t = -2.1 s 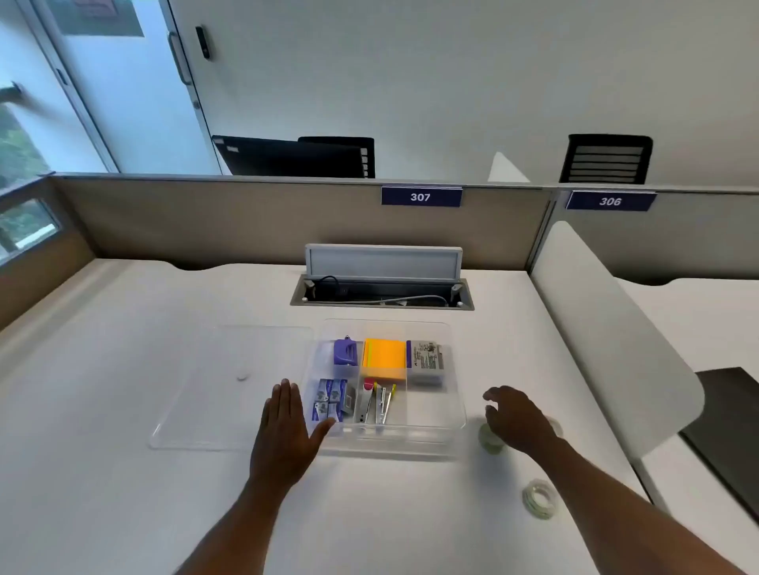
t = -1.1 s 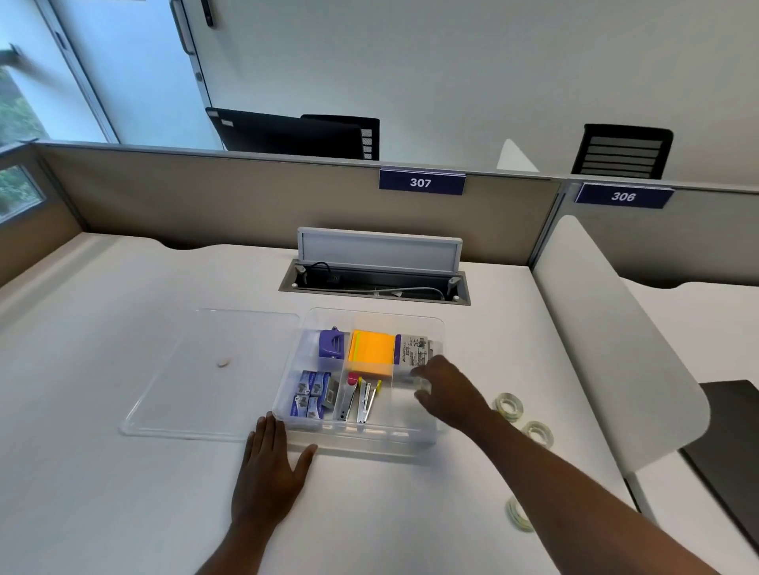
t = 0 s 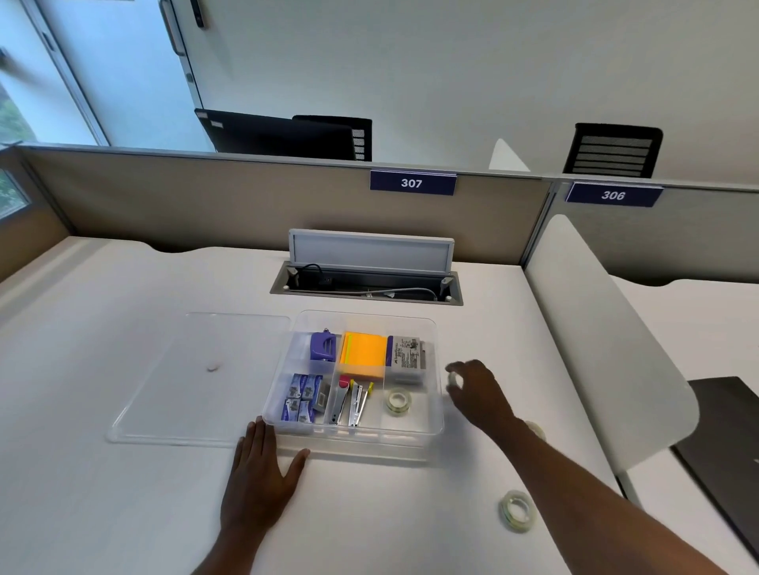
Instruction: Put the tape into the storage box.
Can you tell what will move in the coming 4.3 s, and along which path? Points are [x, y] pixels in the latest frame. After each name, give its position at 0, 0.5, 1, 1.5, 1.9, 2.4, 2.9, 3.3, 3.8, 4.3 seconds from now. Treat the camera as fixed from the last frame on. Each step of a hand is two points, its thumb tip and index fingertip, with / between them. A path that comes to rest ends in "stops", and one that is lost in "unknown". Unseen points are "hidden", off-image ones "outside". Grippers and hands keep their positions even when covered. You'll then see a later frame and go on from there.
clear tape roll: [455, 379] [398, 421] stops
clear tape roll: [534, 432] [534, 432] [474, 405] [421, 380] [415, 395] [415, 395] [415, 395] [415, 395] [415, 395] hidden
clear tape roll: [517, 511] [517, 511] [517, 511] [517, 511] [517, 511] [517, 511] [461, 442] [424, 395] [414, 419] [414, 419]
right hand: [454, 387]/[450, 375] [414, 384]/[411, 370] [507, 425]/[510, 426] [420, 389]/[415, 371] [444, 383]/[449, 364] [487, 466]/[510, 461] [484, 447]/[483, 435] [426, 405]/[418, 385] [433, 395]/[427, 381] [415, 423]/[424, 412]

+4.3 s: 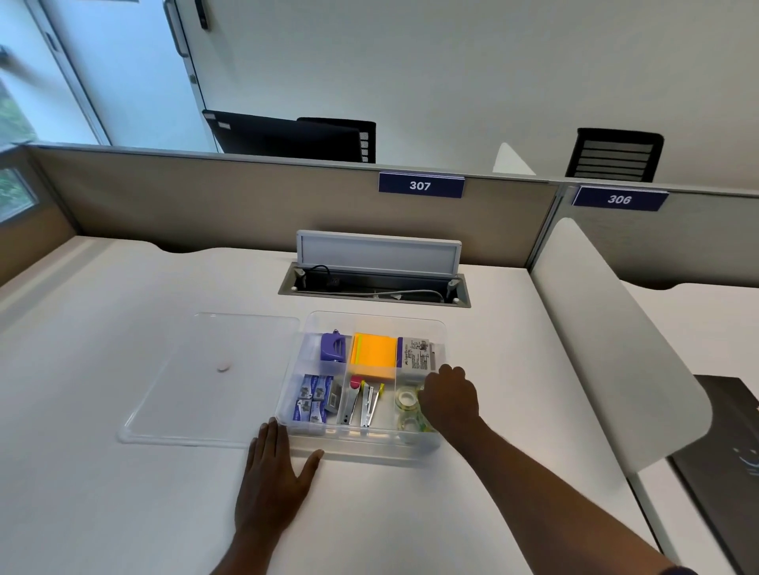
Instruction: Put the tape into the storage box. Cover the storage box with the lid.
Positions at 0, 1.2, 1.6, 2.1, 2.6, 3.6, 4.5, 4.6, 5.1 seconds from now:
clear plastic lid: [219, 376] [219, 376] [219, 376] [219, 376] [219, 376] [219, 376] [221, 373] [219, 371] [216, 310]
left hand: [317, 451]/[280, 426] [319, 451]/[280, 423] [318, 450]/[280, 425] [318, 450]/[280, 424] [318, 451]/[280, 423] [260, 439]/[242, 411] [166, 400]/[150, 400] [165, 396]/[148, 398] [173, 344]/[161, 346]
right hand: [428, 424]/[437, 413] [405, 396]/[410, 384] [411, 409]/[412, 397] [402, 411]/[411, 397] [413, 409]/[422, 396] [365, 344]/[358, 351] [232, 380]/[235, 386] [238, 372]/[247, 374] [273, 293]/[266, 295]

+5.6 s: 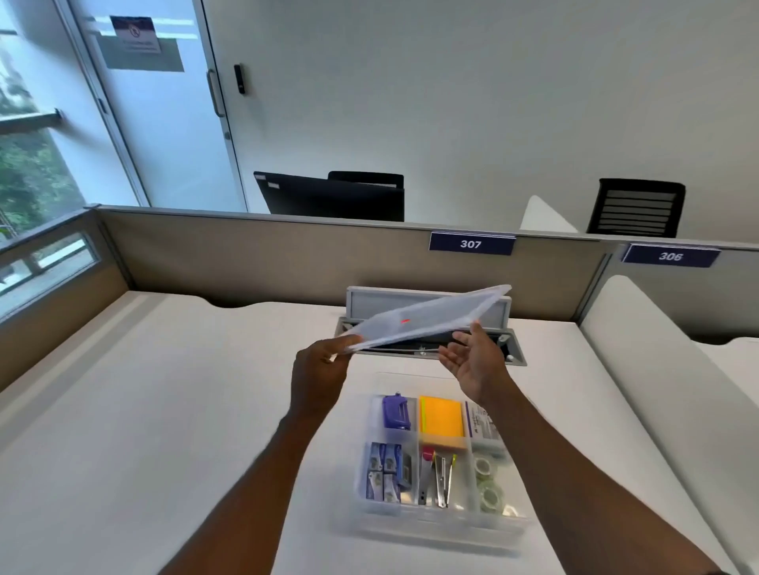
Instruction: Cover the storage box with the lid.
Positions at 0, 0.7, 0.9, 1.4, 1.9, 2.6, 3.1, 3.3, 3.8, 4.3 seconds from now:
clear plastic lid: [415, 321] [441, 414] [445, 429] [441, 438] [441, 439] [441, 440] [441, 440] [441, 440] [440, 443] [441, 446]
left hand: [354, 348]/[356, 338] [387, 407]/[358, 400] [372, 430]/[363, 445] [364, 435]/[364, 430] [361, 443]/[360, 427] [368, 443]/[361, 428] [368, 441]/[360, 428] [369, 439]/[361, 428] [370, 378]/[362, 384] [372, 379]/[375, 395]
right hand: [472, 321]/[450, 335] [507, 423]/[512, 398] [518, 427]/[524, 409] [510, 435]/[523, 418] [510, 443]/[525, 419] [507, 446]/[524, 420] [507, 447]/[524, 420] [506, 446]/[523, 423] [511, 385]/[514, 384] [513, 391]/[507, 383]

